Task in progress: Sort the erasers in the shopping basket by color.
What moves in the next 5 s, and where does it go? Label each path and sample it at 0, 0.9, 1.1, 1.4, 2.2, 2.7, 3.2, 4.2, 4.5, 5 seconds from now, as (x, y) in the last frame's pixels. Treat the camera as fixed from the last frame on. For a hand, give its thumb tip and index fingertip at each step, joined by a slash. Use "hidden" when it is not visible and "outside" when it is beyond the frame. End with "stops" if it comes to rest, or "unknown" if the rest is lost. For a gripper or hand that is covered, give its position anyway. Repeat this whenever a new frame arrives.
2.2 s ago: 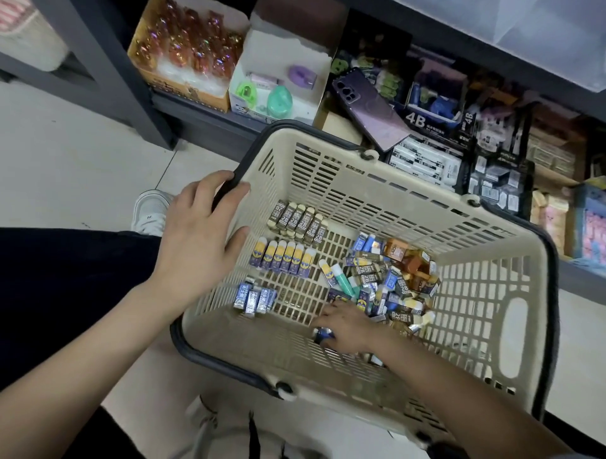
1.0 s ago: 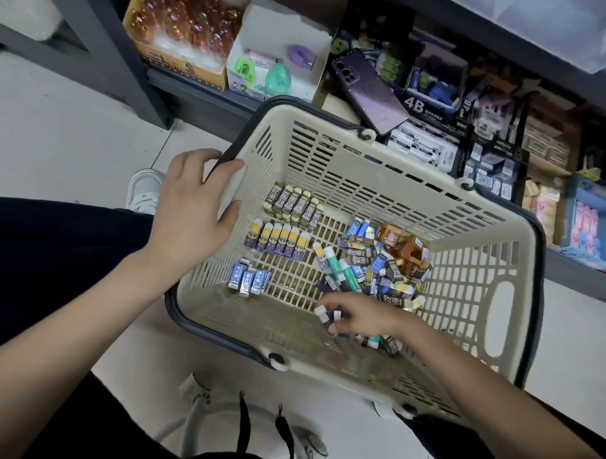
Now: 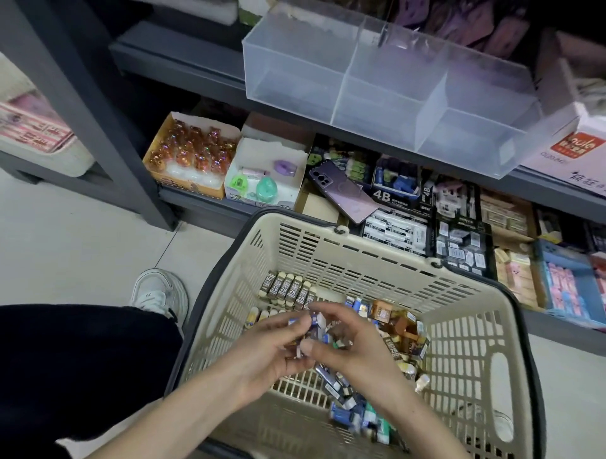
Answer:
purple and yellow eraser: (309, 339) (308, 327) (298, 325) hidden hidden (297, 327) stops
blue eraser: hidden (208, 261) (218, 250) (236, 259) (282, 307) (257, 366) hidden hidden hidden hidden
blue eraser: (314, 323) (197, 246) (204, 241) (225, 252) (233, 266) (233, 277) (262, 301) (268, 377) stops
blue eraser: hidden hidden hidden hidden hidden hidden hidden (249, 296) (257, 308) (275, 367)
left hand: (314, 323)/(323, 321) (201, 241)/(208, 234) (212, 242)/(213, 225) (232, 257)/(227, 238) (241, 273)/(243, 250) (234, 280)/(238, 263) (268, 315)/(272, 283) (254, 296)/(250, 283) (263, 309)/(258, 290) (246, 290)/(231, 253)
right hand: (297, 342)/(303, 307) (311, 341)/(310, 335) (282, 338)/(283, 334) (258, 329)/(259, 332) (283, 308)/(274, 310) (260, 370)/(259, 366) (264, 294)/(261, 286) (272, 334)/(270, 336) (271, 313)/(267, 304) (285, 373)/(275, 355)

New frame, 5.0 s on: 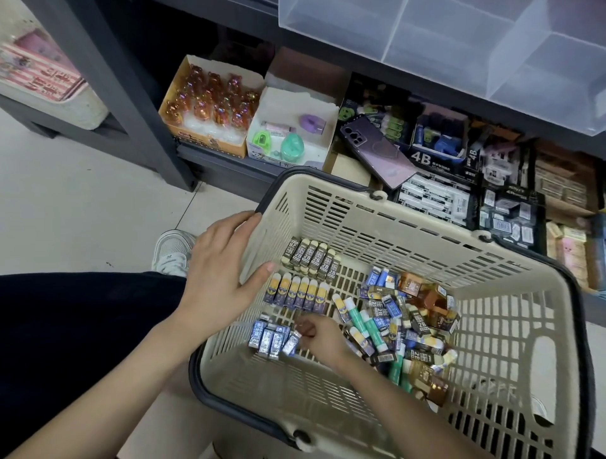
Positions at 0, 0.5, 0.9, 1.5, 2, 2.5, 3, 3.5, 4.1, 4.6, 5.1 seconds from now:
brown 2B eraser: hidden hidden hidden hidden (336, 302) (346, 257) (328, 265) hidden hidden hidden hidden
brown 2B eraser: hidden hidden hidden hidden hidden hidden (260, 213) (290, 228) (319, 254) (337, 264) hidden
brown 2B eraser: hidden hidden hidden hidden (311, 285) (222, 210) (223, 207) (244, 223) (254, 232) (244, 223) (264, 227)
purple and yellow eraser: hidden hidden hidden (398, 288) (335, 278) (254, 203) (250, 197) (276, 217) (287, 227) (281, 225) (309, 244)
left hand: (274, 258)/(257, 217) (280, 264)/(277, 234) (279, 264)/(275, 234) (342, 296)/(337, 254) (333, 295)/(337, 277) (248, 210)/(254, 194) (260, 219)/(256, 194) (283, 230)/(281, 206) (276, 236)/(281, 225) (269, 225)/(270, 221) (289, 232)/(284, 244)
right hand: (307, 340)/(297, 322) (359, 314)/(359, 278) (367, 325)/(363, 300) (377, 301)/(372, 283) (341, 283)/(322, 284) (352, 268)/(351, 266) (322, 262)/(326, 264) (331, 242)/(323, 247) (339, 255)/(332, 250) (336, 274)/(338, 269) (310, 258)/(307, 233)

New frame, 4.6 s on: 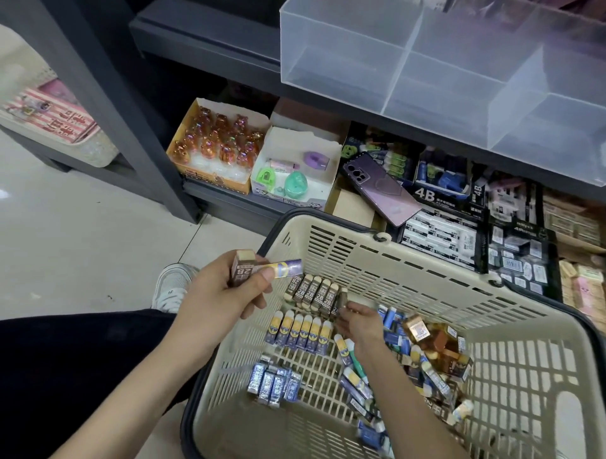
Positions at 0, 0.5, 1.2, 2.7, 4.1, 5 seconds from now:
brown 2B eraser: (243, 268) (264, 273) (266, 264) hidden hidden hidden
purple and yellow eraser: (281, 270) (310, 291) (299, 335) hidden hidden hidden
left hand: (269, 270)/(271, 266) (289, 278)/(284, 291) (267, 274)/(276, 268) (267, 289)/(258, 245) (265, 294)/(258, 246) (268, 295)/(260, 243)
right hand: (339, 311)/(342, 306) (310, 308)/(308, 279) (288, 333)/(300, 349) (356, 319)/(358, 313) (342, 398)/(342, 371) (351, 430)/(331, 397)

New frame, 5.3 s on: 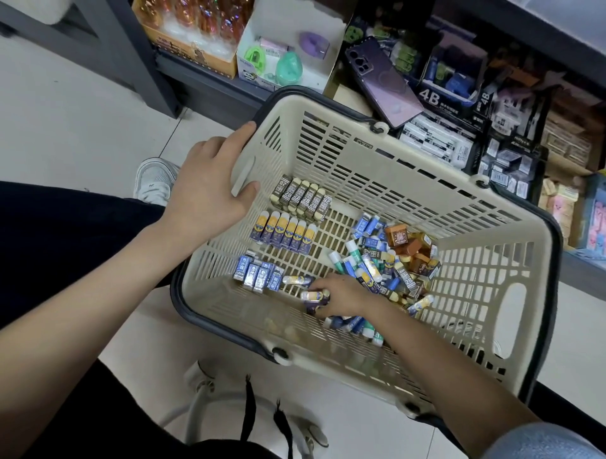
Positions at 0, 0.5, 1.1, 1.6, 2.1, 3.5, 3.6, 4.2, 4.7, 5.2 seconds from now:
purple and yellow eraser: hidden hidden (346, 214) (358, 202) (289, 233) (289, 226) stops
purple and yellow eraser: hidden hidden (320, 247) (278, 194) (233, 157) (241, 125) (252, 132) (329, 223) (312, 226) hidden
purple and yellow eraser: hidden hidden (309, 235) (254, 205) (217, 164) (219, 152) (227, 154) (245, 174) (274, 207) (307, 223)
purple and yellow eraser: hidden hidden hidden (257, 164) (210, 129) (211, 121) (218, 128) (238, 158) (261, 183) (276, 195)
left hand: (258, 182)/(248, 124) (255, 181)/(249, 120) (312, 201)/(336, 211) (278, 171)/(288, 161) (247, 133)/(244, 115) (244, 140)/(242, 108) (253, 145)/(247, 110) (267, 167)/(271, 146) (284, 198)/(286, 169) (289, 202)/(296, 183)
right hand: (313, 312)/(307, 287) (309, 312)/(304, 295) (321, 227)/(312, 223) (342, 204)/(339, 224) (283, 220)/(292, 240) (285, 183)/(286, 185) (292, 172)/(288, 182) (333, 219)/(330, 205) (308, 210)/(307, 216) (325, 208)/(316, 208)

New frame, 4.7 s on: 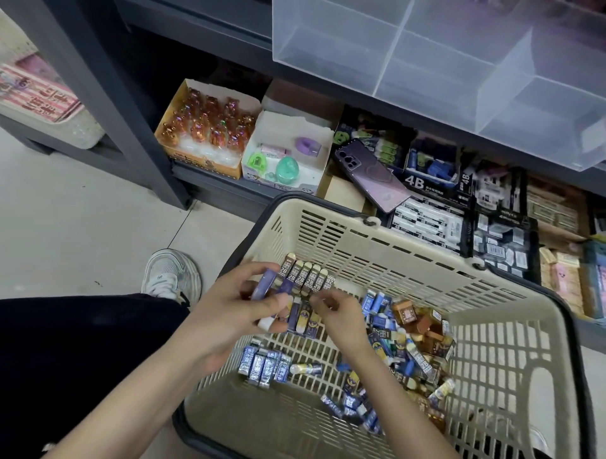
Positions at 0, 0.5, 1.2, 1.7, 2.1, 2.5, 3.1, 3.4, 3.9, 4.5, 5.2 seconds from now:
purple and yellow eraser: (277, 303) (311, 314) (311, 322) stops
purple and yellow eraser: (264, 284) (279, 294) (273, 287) (334, 334) (316, 322) stops
purple and yellow eraser: (306, 369) (306, 369) (306, 369) (306, 369) (306, 369) (304, 369) (300, 315) (267, 309) stops
green and white glue stick: hidden hidden hidden hidden hidden hidden hidden (345, 349) (353, 353) (334, 381) (334, 381)
left hand: (287, 298)/(288, 268) (292, 300)/(298, 279) (289, 296)/(284, 276) (257, 271)/(256, 253) (246, 275)/(247, 248) (248, 275)/(249, 246) (248, 273)/(244, 233) (249, 274)/(245, 234) (257, 276)/(259, 249) (255, 285)/(254, 252) (252, 282)/(257, 253)
right hand: (312, 295)/(311, 300) (327, 302)/(319, 301) (318, 291)/(312, 302) (340, 319)/(343, 315) (319, 312)/(321, 311) (309, 366)/(312, 353) (294, 326)/(300, 328) (260, 315)/(263, 322) (346, 374)/(344, 345) (341, 413)/(313, 396) (319, 403)/(306, 389)

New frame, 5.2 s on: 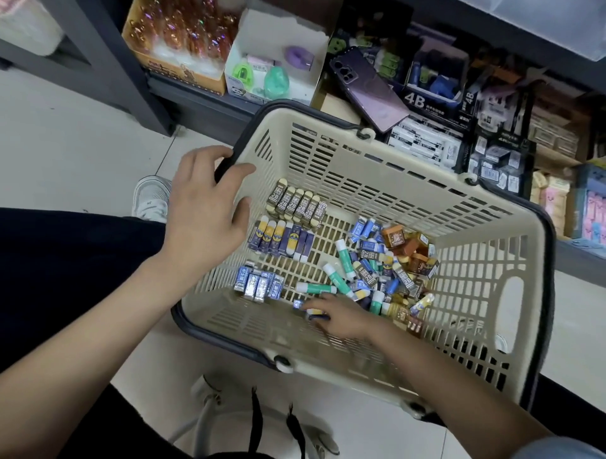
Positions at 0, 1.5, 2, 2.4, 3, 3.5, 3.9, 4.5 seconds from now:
bunch of blue erasers: hidden (354, 317) (362, 318) (361, 320) (362, 321) (361, 319) (339, 266) (193, 210)
purple and yellow erasers: (316, 313) (385, 305) (391, 293) (395, 284) (400, 282) (403, 282) (377, 268) (282, 275)
left hand: (241, 194)/(245, 165) (312, 314)/(313, 307) (360, 319)/(348, 293) (352, 319)/(342, 302) (359, 327)/(352, 311) (360, 321)/(351, 303) (342, 260)/(335, 253) (221, 200)/(222, 204)
right hand: (310, 316)/(298, 305) (376, 303)/(367, 292) (381, 289)/(375, 278) (385, 279)/(380, 268) (391, 277)/(384, 265) (392, 278)/(387, 264) (362, 272)/(365, 259) (277, 286)/(283, 274)

